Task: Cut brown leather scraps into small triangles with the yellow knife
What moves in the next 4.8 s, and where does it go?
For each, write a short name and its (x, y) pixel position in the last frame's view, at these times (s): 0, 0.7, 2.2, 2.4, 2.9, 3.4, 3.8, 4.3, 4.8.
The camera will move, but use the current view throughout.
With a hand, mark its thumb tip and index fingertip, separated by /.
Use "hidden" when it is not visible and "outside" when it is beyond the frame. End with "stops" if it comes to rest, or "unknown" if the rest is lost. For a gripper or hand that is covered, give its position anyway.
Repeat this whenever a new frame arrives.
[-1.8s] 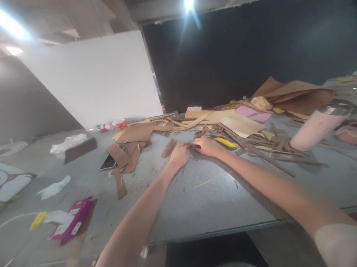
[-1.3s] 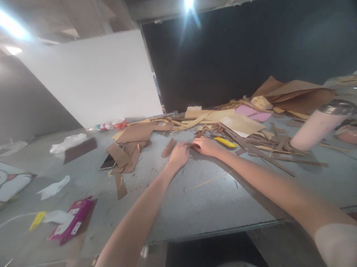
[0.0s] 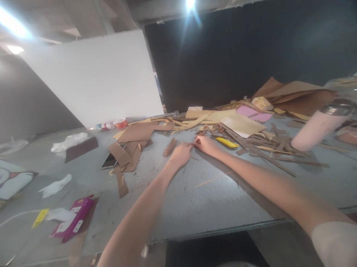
right hand: (193, 143)/(195, 144) (196, 144)/(204, 151) (195, 144)/(197, 147) (195, 145)/(195, 148) (195, 146)/(195, 148) (195, 144)/(198, 146) (194, 144)/(198, 145) (196, 143)/(202, 150) (194, 145)/(203, 152)

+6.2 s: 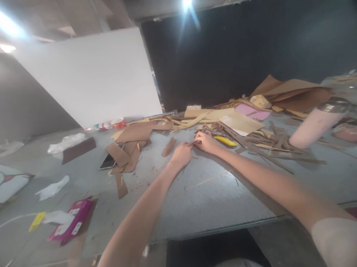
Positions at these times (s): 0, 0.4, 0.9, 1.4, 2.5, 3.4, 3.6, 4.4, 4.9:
small brown leather strip: (193, 143) (193, 145) (192, 145) (188, 144) (187, 142) stops
left hand: (189, 150)/(195, 147) (187, 150)/(193, 147) (188, 150)/(194, 145) (184, 146)/(189, 147) (190, 143)/(189, 146) (189, 143)/(188, 146) (189, 143)/(188, 146) (184, 138)/(186, 143) (186, 140)/(185, 142)
right hand: (194, 143)/(194, 145) (194, 146)/(199, 150) (192, 147)/(196, 150) (190, 143)/(191, 146) (189, 142)/(193, 145) (190, 142)/(191, 142) (190, 142)/(191, 142) (189, 142)/(188, 145) (190, 143)/(187, 147)

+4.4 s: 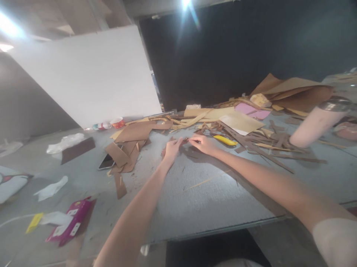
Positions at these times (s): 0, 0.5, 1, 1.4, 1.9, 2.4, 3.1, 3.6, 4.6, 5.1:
left hand: (183, 137)/(185, 142) (186, 140)/(185, 141) (184, 139)/(183, 142) (184, 139)/(184, 142) (185, 139)/(185, 143) (187, 140)/(185, 143) (188, 140)/(187, 143) (189, 142)/(188, 145) stops

